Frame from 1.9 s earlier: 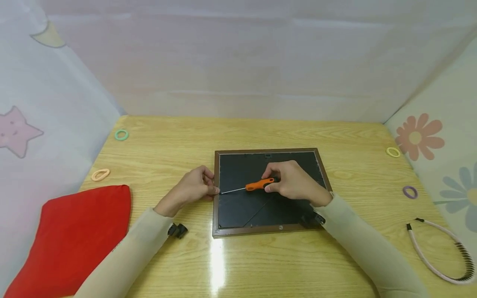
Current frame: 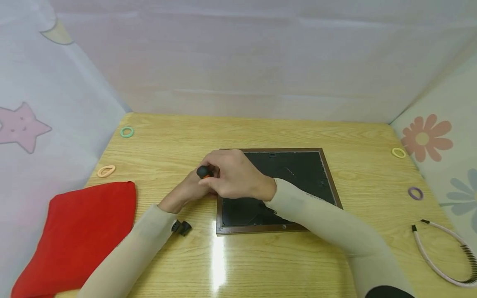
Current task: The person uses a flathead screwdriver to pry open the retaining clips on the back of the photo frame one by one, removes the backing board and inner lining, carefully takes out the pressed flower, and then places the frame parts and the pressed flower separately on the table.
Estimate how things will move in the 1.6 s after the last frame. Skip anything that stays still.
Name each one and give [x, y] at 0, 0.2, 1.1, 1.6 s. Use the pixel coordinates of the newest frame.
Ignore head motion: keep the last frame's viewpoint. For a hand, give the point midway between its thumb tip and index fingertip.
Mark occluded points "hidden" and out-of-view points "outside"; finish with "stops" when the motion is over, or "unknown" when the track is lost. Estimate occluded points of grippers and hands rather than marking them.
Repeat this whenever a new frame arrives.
orange-handled flathead screwdriver: [204, 174] [201, 175] [257, 169] hidden
left hand: [215, 180] [214, 182] [223, 148] unknown
right hand: [194, 178] [192, 178] [257, 165] unknown

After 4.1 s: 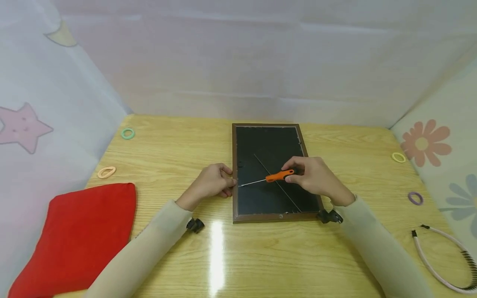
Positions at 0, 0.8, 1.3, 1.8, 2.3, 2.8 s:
orange-handled flathead screwdriver: [275, 176] [274, 179] [273, 177] [260, 169] [241, 164] [232, 161]
right hand: [278, 176] [277, 178] [274, 176] [258, 164] [230, 164] [219, 165]

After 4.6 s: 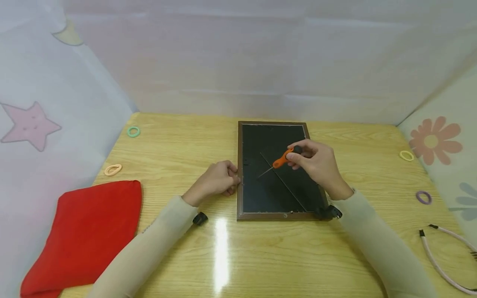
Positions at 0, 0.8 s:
orange-handled flathead screwdriver: [281, 161] [297, 165]
left hand: [234, 176] [237, 127]
right hand: [282, 153] [298, 158]

